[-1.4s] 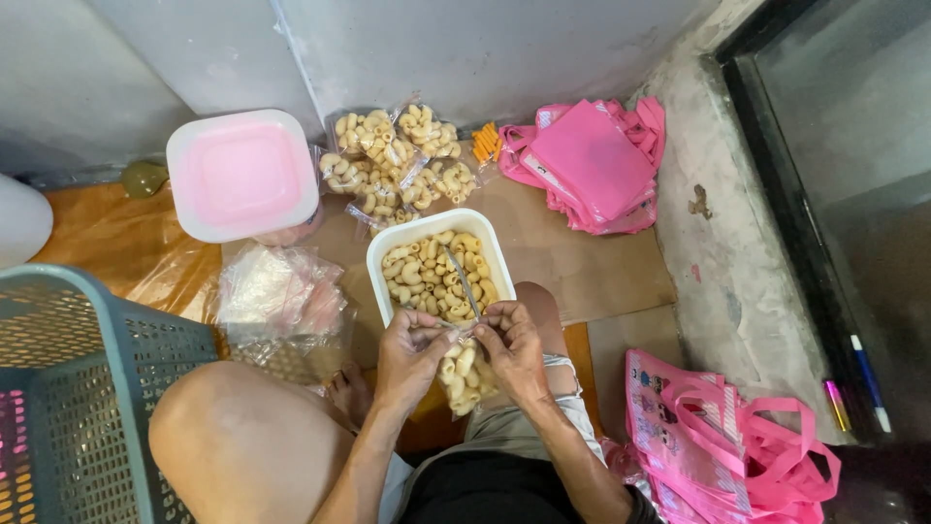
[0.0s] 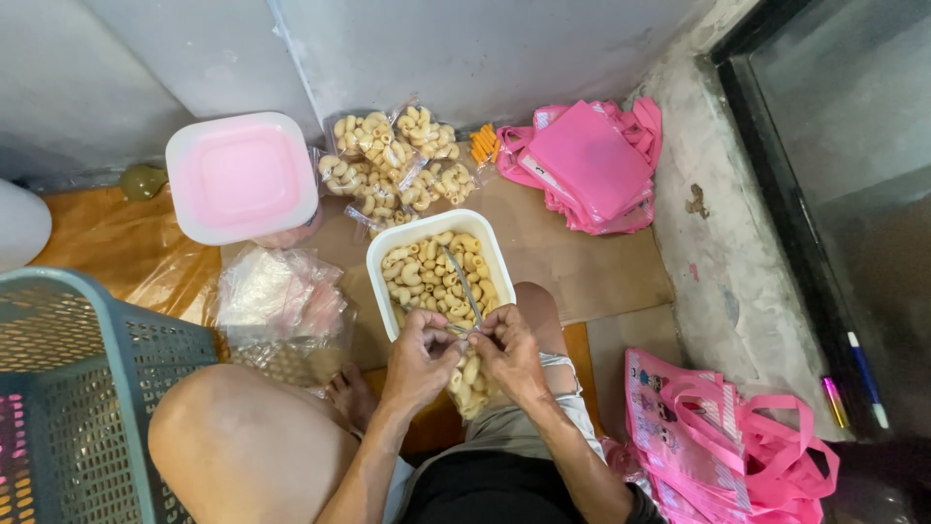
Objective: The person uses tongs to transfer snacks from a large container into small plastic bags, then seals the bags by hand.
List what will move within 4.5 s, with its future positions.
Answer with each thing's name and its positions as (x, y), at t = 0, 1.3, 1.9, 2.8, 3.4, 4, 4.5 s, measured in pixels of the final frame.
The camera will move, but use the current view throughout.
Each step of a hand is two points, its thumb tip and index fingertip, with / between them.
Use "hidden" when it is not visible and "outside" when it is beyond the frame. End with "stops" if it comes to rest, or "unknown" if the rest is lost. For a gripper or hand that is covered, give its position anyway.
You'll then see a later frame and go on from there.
left hand: (464, 350)/(446, 326) (455, 354)/(443, 348) (447, 361)/(434, 357) (457, 351)/(444, 331) (457, 353)/(441, 328) (458, 351)/(446, 327) (445, 351)/(433, 333)
right hand: (472, 337)/(485, 323) (478, 338)/(489, 332) (485, 335)/(498, 334) (488, 329)/(500, 328) (493, 327)/(502, 326) (468, 345)/(486, 324) (471, 340)/(492, 326)

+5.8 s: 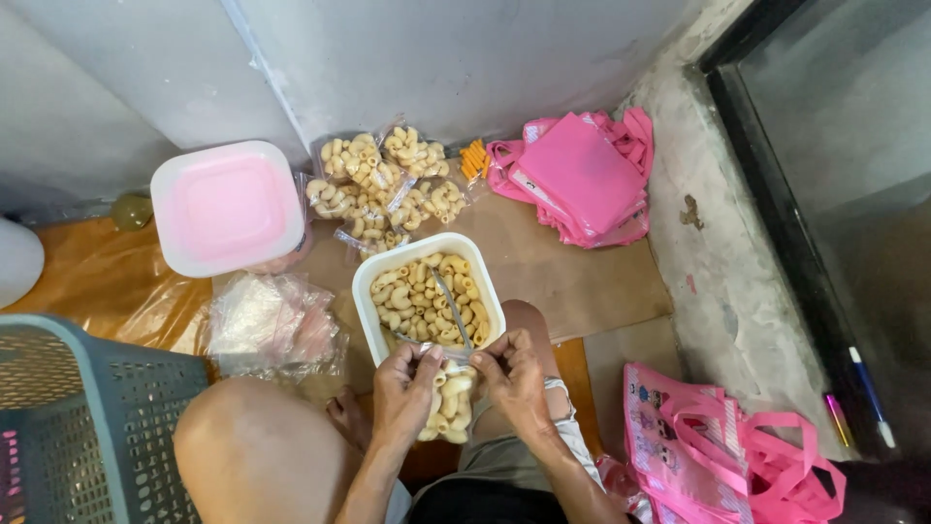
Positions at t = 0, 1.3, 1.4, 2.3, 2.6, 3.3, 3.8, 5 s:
clear plastic bag of snacks: (448, 396) (376, 260) (344, 183) stops
small clear plastic bag: hidden hidden hidden (261, 469) (261, 469) (272, 457) stops
metal tongs: (449, 311) (449, 311) (449, 311) (399, 316) (405, 303) stops
left hand: (438, 349)/(436, 368) (297, 398)/(287, 362) (226, 452)/(207, 406) (238, 457)/(231, 454) (278, 459)/(232, 469) (257, 465)/(238, 467) (267, 457)/(261, 459) (271, 458)/(259, 458)
right hand: (475, 355)/(496, 355) (374, 297)/(396, 270) (323, 298)/(364, 259) (419, 370)/(417, 323) (425, 358)/(425, 314) (418, 350)/(423, 303) (408, 359)/(416, 307) (411, 355)/(422, 309)

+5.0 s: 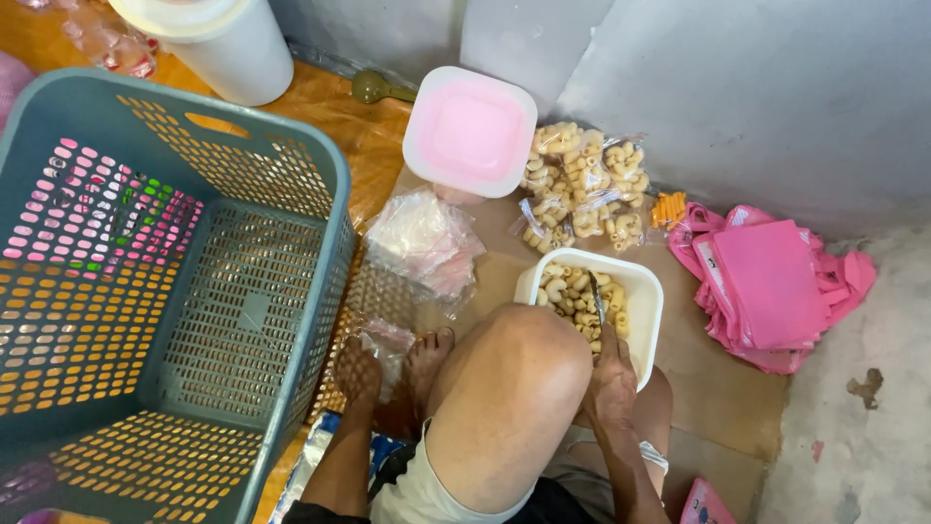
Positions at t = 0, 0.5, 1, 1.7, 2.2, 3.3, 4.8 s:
small clear plastic bag: (384, 351) (386, 348) (385, 345) (412, 314) (607, 323) (684, 303) (626, 308)
metal tongs: (598, 303) (597, 301) (598, 301) (617, 348) (653, 385) (641, 377) (641, 371)
left hand: (367, 351)/(358, 344) (367, 352)/(355, 345) (375, 348)/(367, 349) (397, 307)/(395, 307) (557, 284)/(555, 295) (617, 301)/(597, 288) (624, 291)/(610, 292)
right hand: (576, 353)/(606, 320) (577, 352)/(607, 320) (578, 351)/(605, 319) (608, 381)/(641, 357) (654, 440)/(663, 384) (648, 416)/(632, 384) (642, 418)/(644, 390)

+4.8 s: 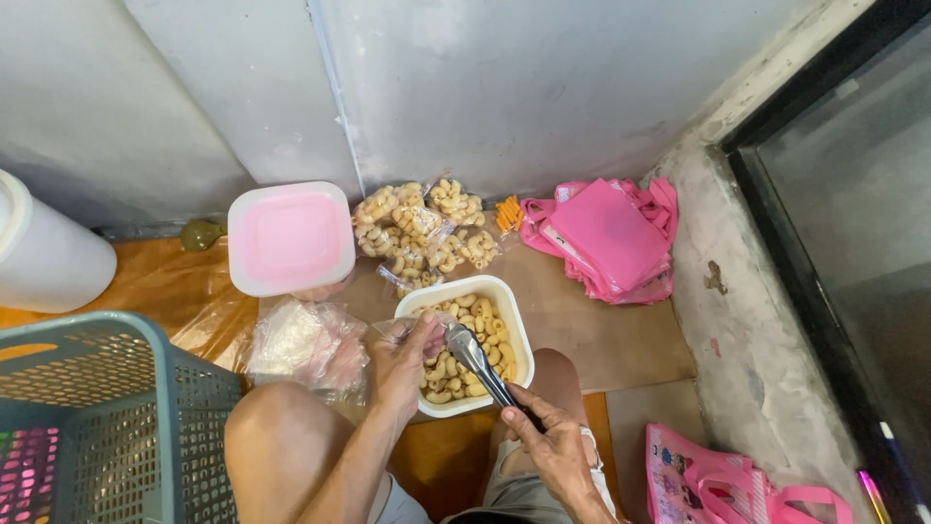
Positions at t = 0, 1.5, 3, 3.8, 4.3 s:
small clear plastic bag: (415, 335) (469, 345) (358, 336) (397, 363) (366, 358)
metal tongs: (486, 373) (483, 337) (465, 350) (431, 385) (464, 358)
left hand: (434, 316)/(432, 320) (453, 344)/(473, 338) (342, 307)/(344, 311) (410, 350)/(419, 343) (351, 336)/(364, 339)
right hand: (506, 412)/(508, 386) (492, 378)/(495, 350) (473, 377)/(485, 349) (440, 414)/(451, 371) (478, 383)/(487, 356)

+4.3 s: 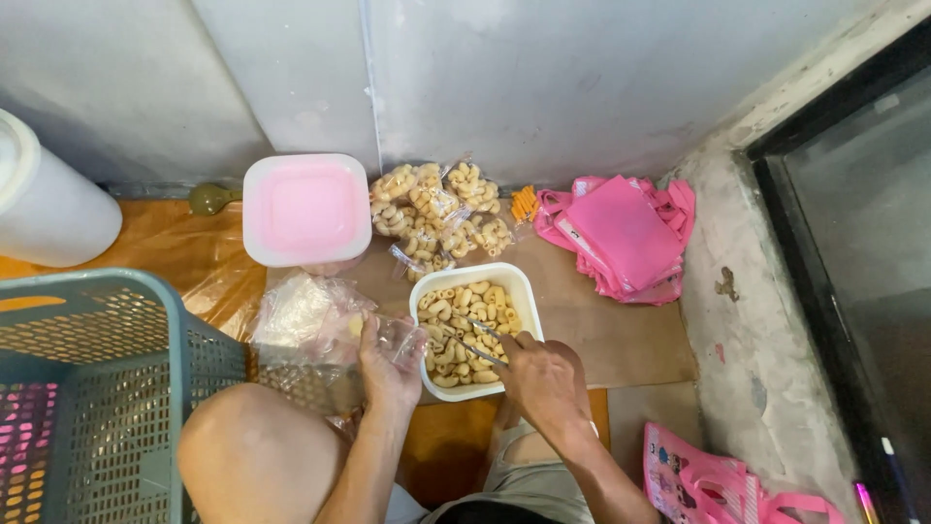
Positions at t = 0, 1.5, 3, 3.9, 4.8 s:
small clear plastic bag: (384, 336) (419, 331) (415, 325) (418, 328) (391, 328)
metal tongs: (482, 344) (455, 368) (453, 364) (448, 361) (513, 336)
left hand: (370, 313)/(382, 317) (426, 322)/(446, 324) (419, 322)/(434, 315) (414, 322)/(458, 326) (394, 319)/(403, 320)
right hand: (494, 369)/(505, 343) (468, 390)/(467, 363) (472, 395)/(475, 363) (466, 384)/(466, 357) (541, 355)/(546, 350)

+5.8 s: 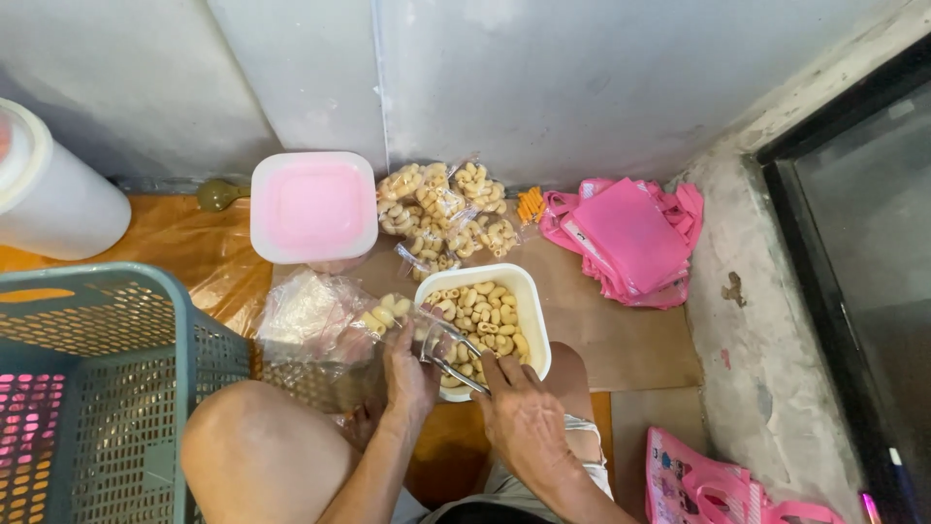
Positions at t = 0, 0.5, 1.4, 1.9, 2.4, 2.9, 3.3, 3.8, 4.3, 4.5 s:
small clear plastic bag: (404, 323) (404, 318) (405, 317) (405, 317) (412, 319) (414, 315) (418, 315) (420, 315) stops
metal tongs: (460, 360) (466, 352) (509, 349) (493, 365) (479, 366) (533, 328) (520, 334) (515, 339) (518, 368) (489, 366)
left hand: (410, 320)/(418, 318) (413, 324)/(413, 316) (410, 324)/(415, 316) (415, 320)/(410, 312) (424, 321)/(429, 311) (415, 316)/(430, 307) (419, 322)/(434, 317) (418, 320)/(436, 319) (421, 315)/(422, 308) (428, 315)/(437, 304)
right hand: (473, 394)/(487, 354) (484, 386)/(492, 352) (539, 375)/(544, 366) (514, 398)/(517, 374) (491, 391)/(495, 370) (563, 353)/(561, 340) (543, 342)/(549, 344) (541, 341)/(547, 344) (544, 400)/(546, 363) (510, 402)/(512, 368)

